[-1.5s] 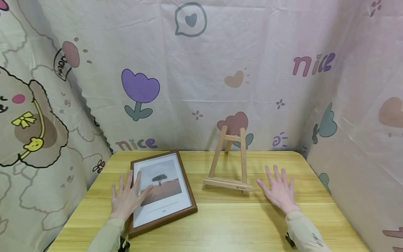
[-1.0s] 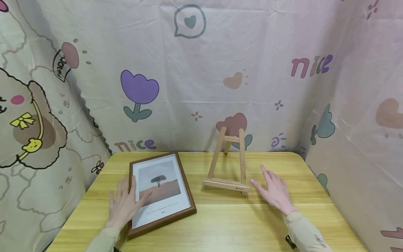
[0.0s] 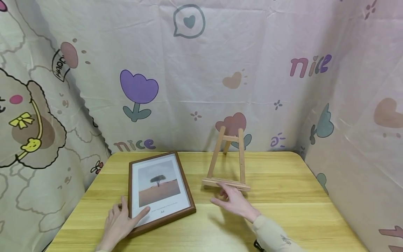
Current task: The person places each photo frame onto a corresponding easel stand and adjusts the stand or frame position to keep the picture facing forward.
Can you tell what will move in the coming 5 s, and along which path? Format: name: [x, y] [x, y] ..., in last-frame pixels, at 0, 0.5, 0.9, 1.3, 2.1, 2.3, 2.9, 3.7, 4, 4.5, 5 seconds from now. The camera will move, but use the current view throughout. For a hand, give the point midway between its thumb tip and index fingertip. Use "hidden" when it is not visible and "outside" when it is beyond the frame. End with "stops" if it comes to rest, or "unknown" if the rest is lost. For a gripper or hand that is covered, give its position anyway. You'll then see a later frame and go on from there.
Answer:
brown wooden photo frame with tree picture: [160, 191] [160, 191] [160, 191] [160, 191] [160, 191] [160, 191] [159, 188] [159, 183] [158, 181] [158, 177] [157, 173]
left hand: [128, 204] [129, 209] [129, 214] [130, 217] [129, 218] [129, 218] [129, 217] [129, 215] [130, 212] [129, 208] [130, 204]
right hand: [210, 194] [193, 197] [187, 201] [183, 203] [181, 203] [181, 203] [181, 202] [180, 199] [179, 197] [179, 193] [180, 190]

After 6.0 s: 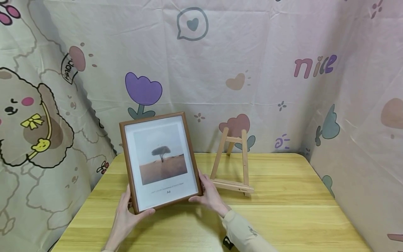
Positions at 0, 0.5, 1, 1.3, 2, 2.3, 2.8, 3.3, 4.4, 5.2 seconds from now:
brown wooden photo frame with tree picture: [162, 163] [167, 160] [176, 156] [183, 154] [199, 152] [203, 151] [210, 150] [219, 149] [229, 146] [233, 143]
left hand: [135, 196] [140, 193] [149, 190] [156, 188] [172, 185] [176, 183] [182, 181] [190, 178] [199, 172] [203, 168]
right hand: [189, 185] [194, 182] [203, 181] [209, 181] [225, 183] [229, 183] [235, 183] [242, 183] [251, 180] [254, 178]

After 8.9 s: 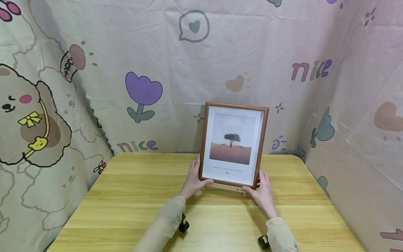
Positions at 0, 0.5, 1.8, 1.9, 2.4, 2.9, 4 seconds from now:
left hand: [202, 168] [201, 170] [200, 170] [200, 170] [199, 170] [198, 170] [194, 171]

